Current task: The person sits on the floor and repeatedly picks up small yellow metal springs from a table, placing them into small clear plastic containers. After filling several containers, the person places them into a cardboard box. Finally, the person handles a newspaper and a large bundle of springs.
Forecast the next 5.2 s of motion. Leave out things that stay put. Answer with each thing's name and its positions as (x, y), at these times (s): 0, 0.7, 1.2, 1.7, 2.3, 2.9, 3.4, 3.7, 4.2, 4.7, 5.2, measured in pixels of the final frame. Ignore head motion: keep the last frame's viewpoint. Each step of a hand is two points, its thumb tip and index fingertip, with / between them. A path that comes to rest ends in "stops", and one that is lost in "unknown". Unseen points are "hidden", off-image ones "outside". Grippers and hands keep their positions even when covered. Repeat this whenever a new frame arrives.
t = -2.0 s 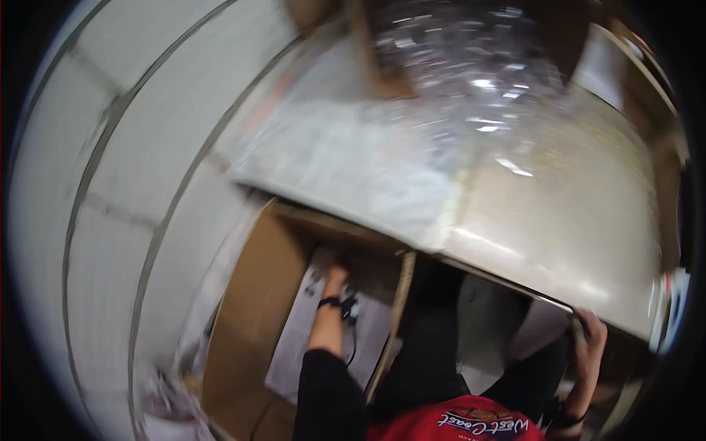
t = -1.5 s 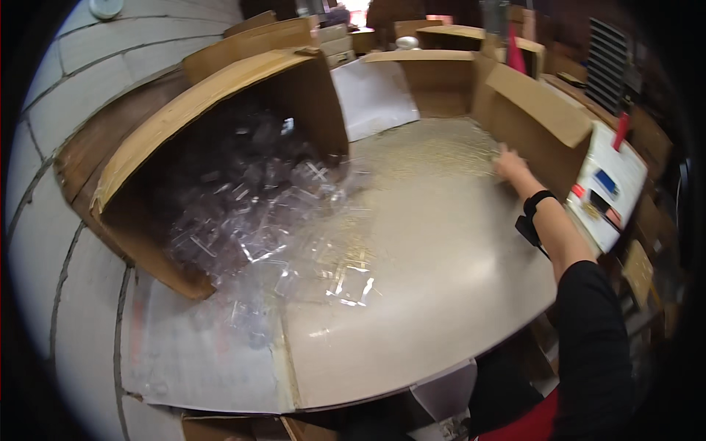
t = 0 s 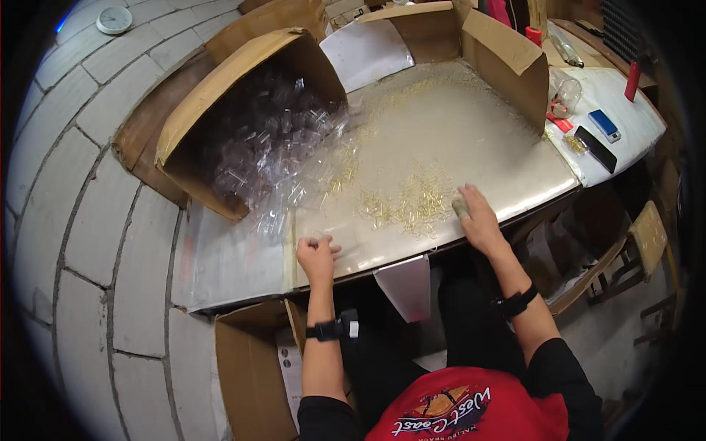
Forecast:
small clear plastic container: (338, 245) (419, 333) (437, 328) (433, 329) (436, 329) (430, 334) (411, 346) (416, 338) (403, 343) (427, 335) (437, 327)
pile of small yellow metal springs: (414, 204) (399, 206) (380, 215) (376, 208) (383, 220) (389, 223) (388, 221) (388, 221) (388, 221) (381, 210) (384, 208)
left hand: (327, 240)/(322, 239) (397, 319)/(406, 316) (409, 312)/(425, 310) (408, 316)/(422, 313) (409, 316)/(422, 315) (406, 321)/(419, 320) (386, 332)/(402, 331) (385, 326)/(401, 322) (383, 330)/(397, 329) (406, 319)/(417, 317) (411, 309)/(426, 308)
right hand: (452, 205)/(459, 186) (418, 207)/(423, 184) (420, 251)/(418, 230) (386, 246)/(384, 222) (411, 278)/(402, 260) (421, 266)/(406, 249) (426, 291)/(420, 280) (403, 323)/(404, 320) (424, 281)/(418, 264) (397, 245)/(394, 226) (440, 296)/(428, 277)

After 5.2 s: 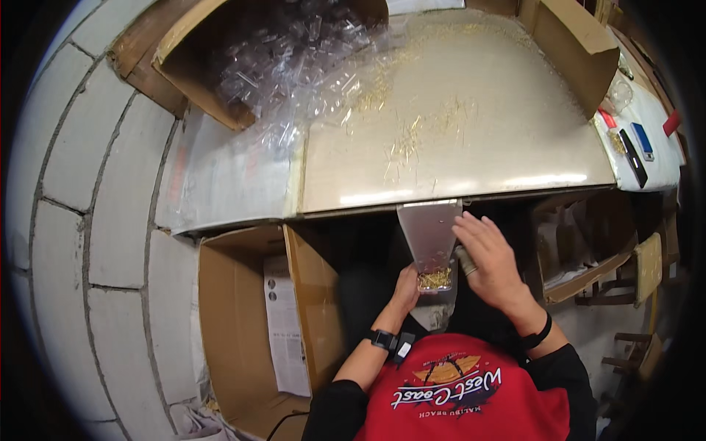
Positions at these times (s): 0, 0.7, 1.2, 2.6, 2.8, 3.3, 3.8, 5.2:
small clear plastic container: (435, 280) (422, 294) (421, 277) hidden hidden hidden hidden hidden
small clear plastic container: hidden hidden hidden hidden hidden hidden (325, 138) (434, 278)
pile of small yellow metal springs: (417, 135) (417, 135) (417, 135) (417, 135) (417, 135) (417, 135) (442, 144) (434, 235)
left hand: (420, 258)/(435, 259) (412, 265)/(425, 273) (395, 246)/(419, 252) (287, 277)/(287, 277) (272, 281)/(273, 278) (304, 136)/(301, 133) (346, 166)/(342, 159) (416, 258)/(431, 255)
right hand: (466, 252)/(459, 228) (429, 272)/(425, 267) (434, 256)/(428, 244) (498, 177)/(499, 179) (486, 164)/(486, 158) (382, 109)/(388, 91) (458, 132)/(465, 111) (439, 198)/(434, 174)

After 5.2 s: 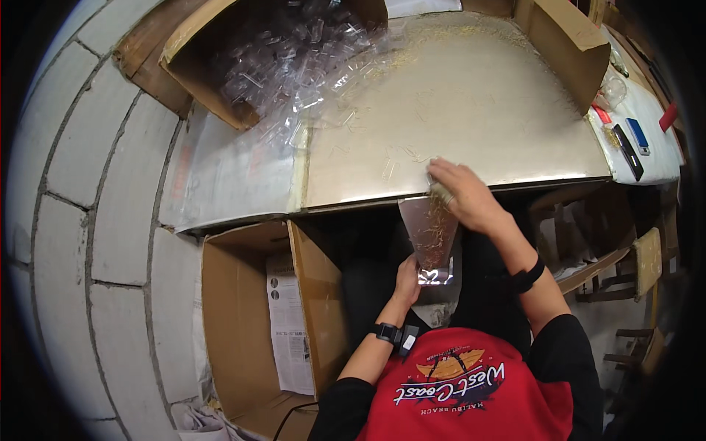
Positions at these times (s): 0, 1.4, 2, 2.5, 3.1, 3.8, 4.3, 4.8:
small clear plastic container: (435, 273) (412, 283) (409, 259) (417, 262) (411, 260) (400, 259) (406, 265) (403, 248)
left hand: (417, 254)/(431, 251) (399, 257)/(410, 257) (395, 253)/(402, 243) (398, 253)/(408, 246) (392, 254)/(400, 245) (381, 253)/(393, 245) (384, 252)/(402, 247) (380, 230)/(399, 226)
right hand: (438, 192)/(433, 170) (420, 293)/(415, 262) (433, 261)/(429, 246) (433, 251)/(430, 237) (435, 262)/(431, 261) (432, 268)/(434, 269) (423, 276)/(417, 245) (420, 278)/(413, 243)

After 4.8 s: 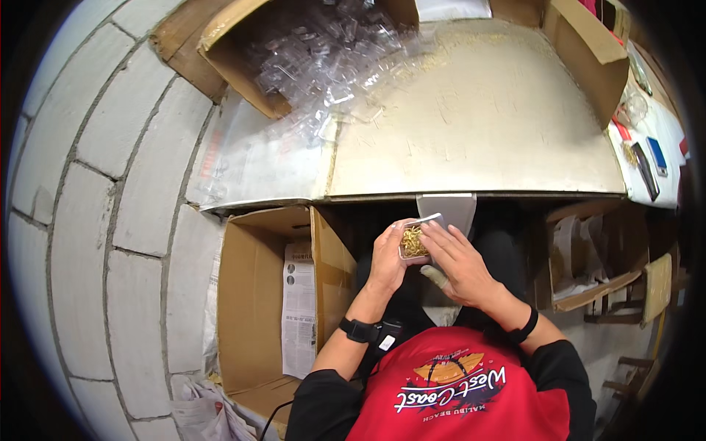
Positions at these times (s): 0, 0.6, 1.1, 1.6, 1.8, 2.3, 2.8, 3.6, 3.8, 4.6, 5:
small clear plastic container: (417, 241) (271, 224) (311, 269) (358, 275) hidden hidden hidden hidden hidden hidden hidden
small clear plastic container: hidden hidden hidden hidden hidden hidden (366, 115) (402, 145) (386, 213) (444, 270) (442, 268)
pile of small yellow metal springs: hidden hidden hidden hidden hidden (523, 46) (435, 78) (462, 115) (455, 142) (445, 169) (443, 258)
left hand: (397, 223)/(416, 221) (247, 218)/(263, 215) (302, 269)/(304, 269) (350, 273)/(353, 273) (330, 281)/(332, 277) (240, 251)/(241, 248) (366, 122)/(359, 113) (371, 135)/(383, 121) (351, 202)/(382, 192) (431, 247)/(447, 249) (427, 246)/(442, 246)
right hand: (430, 272)/(426, 237) (487, 224)/(482, 197) (551, 218)/(535, 182) (504, 233)/(490, 210) (512, 157)/(508, 136) (540, 54)/(547, 52) (463, 114)/(458, 93) (462, 146)/(472, 123) (471, 154)/(473, 136) (436, 205)/(439, 182) (455, 240)/(447, 216)

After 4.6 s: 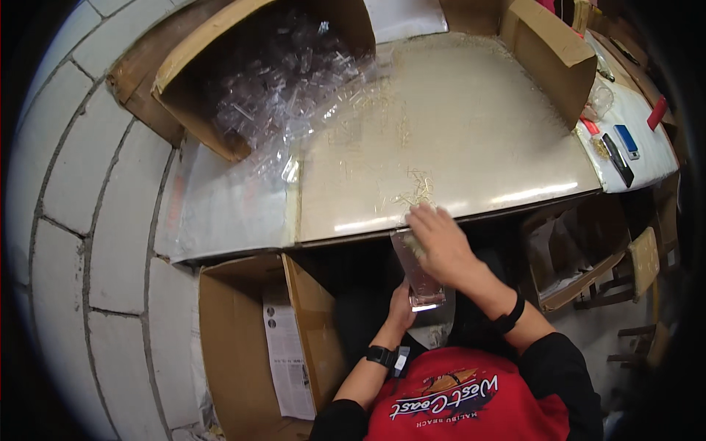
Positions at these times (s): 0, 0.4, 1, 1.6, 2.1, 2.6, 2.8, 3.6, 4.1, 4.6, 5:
small clear plastic container: (427, 295) (425, 295) (423, 301) (418, 298) (412, 299) (412, 302) (417, 289) (424, 299) (432, 303) (429, 307) (431, 297)
pile of small yellow metal springs: (417, 198) (425, 288) hidden hidden hidden hidden hidden hidden hidden hidden hidden
left hand: (410, 275)/(427, 275) (406, 275)/(421, 272) (406, 285)/(422, 286) (408, 278)/(421, 280) (396, 266)/(414, 264) (389, 270)/(412, 266) (387, 268)/(415, 268) (402, 274)/(423, 273) (411, 278)/(430, 281) (403, 277)/(426, 277) (413, 280)/(420, 276)
right hand: (412, 238)/(412, 213) (436, 269)/(425, 247) (434, 315)/(421, 305) (437, 283)/(430, 270) (410, 309)/(407, 267) (413, 309)/(407, 272) (427, 300)/(426, 260) (440, 292)/(427, 280) (431, 281)/(427, 276) (432, 288)/(426, 278) (445, 288)/(434, 265)

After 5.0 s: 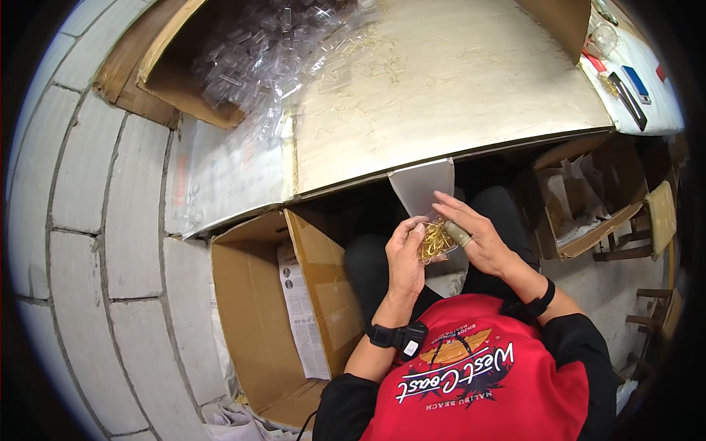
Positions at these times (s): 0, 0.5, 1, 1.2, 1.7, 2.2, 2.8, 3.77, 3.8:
small clear plastic container: (437, 240) (429, 244) (435, 245) (435, 235) (431, 239) (429, 243) (431, 239) (427, 223) (427, 223)
right hand: (451, 230)/(437, 206) (442, 245)/(429, 216) (446, 233)/(435, 220) (451, 230)/(444, 198) (448, 237)/(430, 208) (442, 258)/(428, 219) (429, 254)/(425, 212) (448, 232)/(442, 202) (449, 233)/(442, 204)

